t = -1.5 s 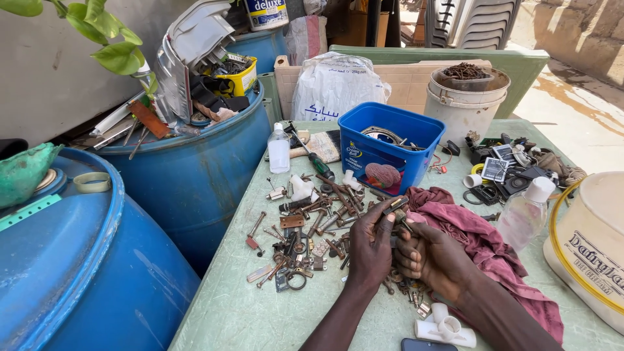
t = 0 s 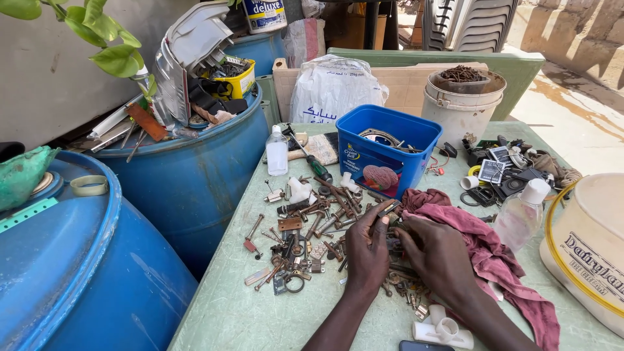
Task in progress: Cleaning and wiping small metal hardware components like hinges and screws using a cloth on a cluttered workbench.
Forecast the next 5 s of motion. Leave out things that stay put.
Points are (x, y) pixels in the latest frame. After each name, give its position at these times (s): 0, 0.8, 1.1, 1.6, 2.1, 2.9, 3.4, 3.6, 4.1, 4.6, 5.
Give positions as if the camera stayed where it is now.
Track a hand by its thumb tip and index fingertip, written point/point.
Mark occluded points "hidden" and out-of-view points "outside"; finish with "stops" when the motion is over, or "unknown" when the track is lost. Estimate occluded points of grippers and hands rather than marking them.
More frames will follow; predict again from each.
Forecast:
brass fitting with square base plate: (393, 214) (394, 213) (394, 213) (394, 214) (394, 214) (391, 217) (396, 218) (394, 217) (395, 218) (391, 219) (397, 227)
left hand: (386, 214)/(394, 199) (385, 214)/(386, 199) (384, 214)/(389, 200) (383, 213)/(386, 201) (385, 215)/(383, 202) (383, 215)/(392, 202) (391, 219)/(393, 198) (395, 219)/(392, 197) (389, 222)/(389, 197) (390, 226)/(387, 202) (398, 231)/(397, 207)
right hand: (395, 231)/(399, 245) (400, 218)/(387, 246) (401, 219)/(396, 244) (406, 219)/(400, 242) (408, 228)/(408, 239) (397, 225)/(403, 247) (400, 222)/(400, 245) (400, 222)/(400, 246) (405, 215)/(397, 240) (424, 217)/(404, 243) (407, 245)/(404, 236)

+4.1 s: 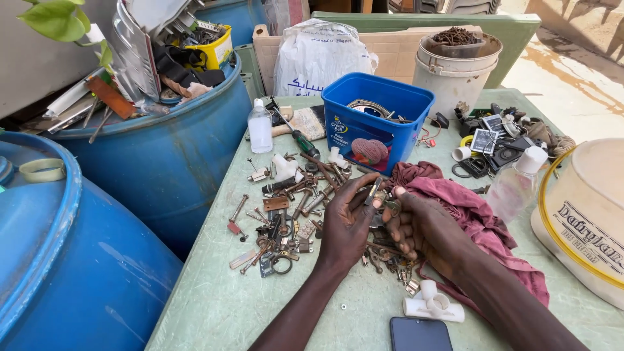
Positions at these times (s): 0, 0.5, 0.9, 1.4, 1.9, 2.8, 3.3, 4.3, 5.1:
left hand: (378, 201)/(377, 173) (378, 204)/(375, 179) (387, 210)/(386, 184) (389, 211)/(389, 185) (386, 211)/(387, 187) (389, 212)/(389, 189) (385, 212)/(384, 188) (384, 211)/(387, 188) (385, 207)/(391, 188)
right hand: (395, 192)/(386, 219) (414, 193)/(393, 221) (397, 224)/(393, 213) (401, 211)/(396, 239) (399, 217)/(399, 233) (399, 215)/(396, 234) (394, 225)/(395, 216) (395, 215)/(392, 243) (390, 219)/(399, 247)

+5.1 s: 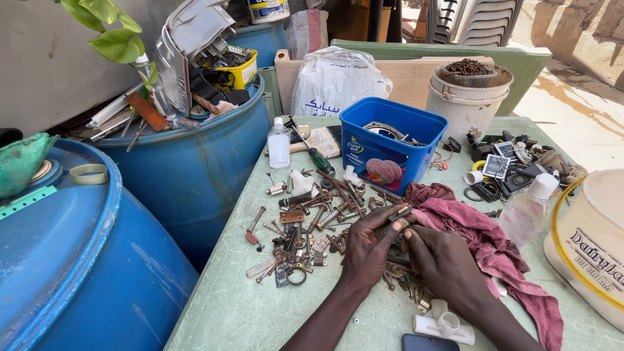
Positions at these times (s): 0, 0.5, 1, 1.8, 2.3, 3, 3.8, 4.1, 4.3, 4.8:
brass fitting with square base plate: (404, 217) (401, 217) (403, 221) (406, 221) (402, 217) (400, 216) hidden hidden hidden (416, 218)
left hand: (401, 222)/(407, 204) (397, 220)/(404, 203) (398, 221)/(405, 202) (401, 221)/(406, 203) (399, 219)/(403, 200) (397, 218)/(401, 204) (379, 240)/(384, 224) unknown
right hand: (405, 234)/(413, 262) (410, 228)/(398, 246) (410, 224)/(409, 272) (410, 231)/(401, 252) (413, 234)/(412, 249) (407, 234)/(411, 247) (408, 231)/(403, 226) unknown

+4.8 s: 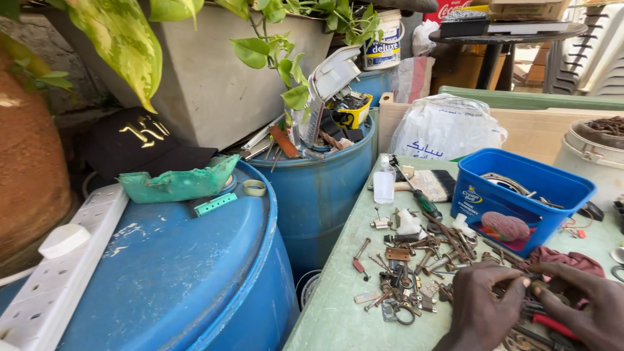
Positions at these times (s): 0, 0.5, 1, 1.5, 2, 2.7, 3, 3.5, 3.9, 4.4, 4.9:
brass fitting with square base plate: (531, 284) (412, 210) (179, 224) (174, 229) stops
large pink cloth: outside outside outside outside outside outside outside outside (591, 305) (496, 277) (509, 252)
purple toothbrush: hidden hidden hidden hidden hidden (538, 304) (545, 303) outside outside (575, 257) (518, 224)
left hand: (524, 279)/(526, 270) (487, 268)/(480, 269) unknown
right hand: (535, 289)/(532, 269) (407, 218)/(389, 172) (176, 209)/(146, 205) (178, 204)/(136, 187) (365, 232)/(349, 205) (530, 310)/(510, 290) (532, 312)/(523, 301) outside (602, 301)/(595, 273) (483, 269)/(483, 243) (489, 225)/(493, 212)

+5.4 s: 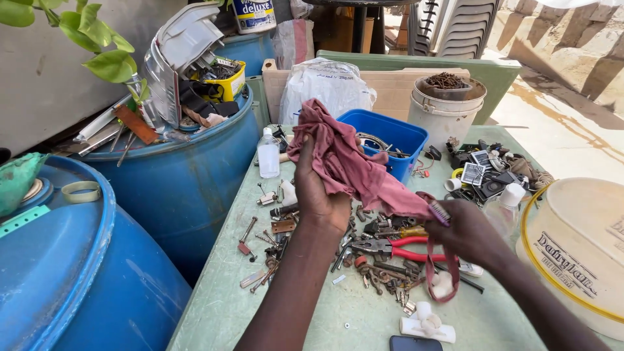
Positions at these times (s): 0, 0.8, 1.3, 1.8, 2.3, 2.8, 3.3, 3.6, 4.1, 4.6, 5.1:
large pink cloth: (346, 166) (308, 213) outside outside outside outside outside outside outside hidden hidden
purple toothbrush: (444, 217) (381, 237) (436, 227) (418, 221) (295, 222) (210, 125) (179, 129) (198, 133) stops
short black hose with metal clamp: (285, 211) (285, 211) (285, 211) (285, 211) (285, 211) (285, 211) (285, 211) (285, 211) (289, 208) (331, 210) (377, 240)
left hand: (303, 134)/(331, 129) (303, 171)/(301, 213) outside outside (247, 221)/(238, 186) (261, 200)/(261, 187) (237, 199)/(233, 177) (244, 202)/(234, 174) (268, 213)/(279, 198) (318, 210)/(325, 202) (362, 231)/(371, 228)
right hand: (426, 233)/(432, 233) (339, 252)/(314, 217) (392, 225)/(381, 216) (418, 225)/(406, 233) (298, 237)/(288, 224) (214, 131)/(218, 138) (185, 120)/(185, 127) (245, 144)/(239, 130) (386, 230)/(373, 223) (395, 235)/(390, 214) (392, 241)/(383, 224)

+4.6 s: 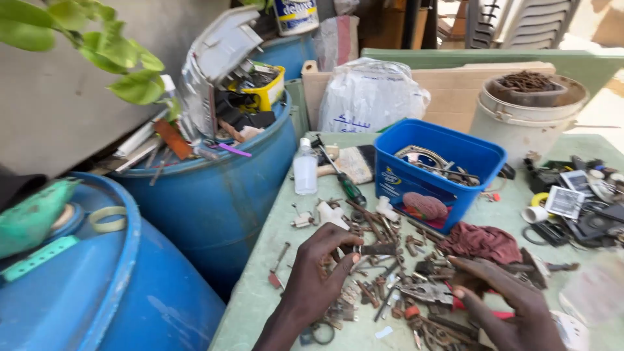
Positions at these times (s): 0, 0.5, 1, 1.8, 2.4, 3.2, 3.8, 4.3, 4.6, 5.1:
short black hose with metal clamp: (372, 250) (431, 293) (440, 297) (434, 290) (436, 292) (416, 290) (422, 297) (421, 306) (418, 304) (416, 303)
left hand: (356, 254)/(365, 243) (412, 288)/(425, 283) (432, 310)/(433, 294) (425, 300)/(418, 285) (425, 303)/(416, 286) (412, 286)/(416, 268) (433, 307)/(431, 281) (438, 315)/(432, 303) (433, 312)/(429, 299) (430, 310)/(427, 301)
right hand: (455, 291)/(449, 260) (452, 303)/(439, 276) (471, 280)/(457, 281) (448, 297)/(437, 282) (449, 300)/(439, 281) (426, 312)/(419, 303) (445, 294)/(435, 303) (443, 309)/(432, 310) (442, 316)/(429, 285) (441, 313)/(426, 290)

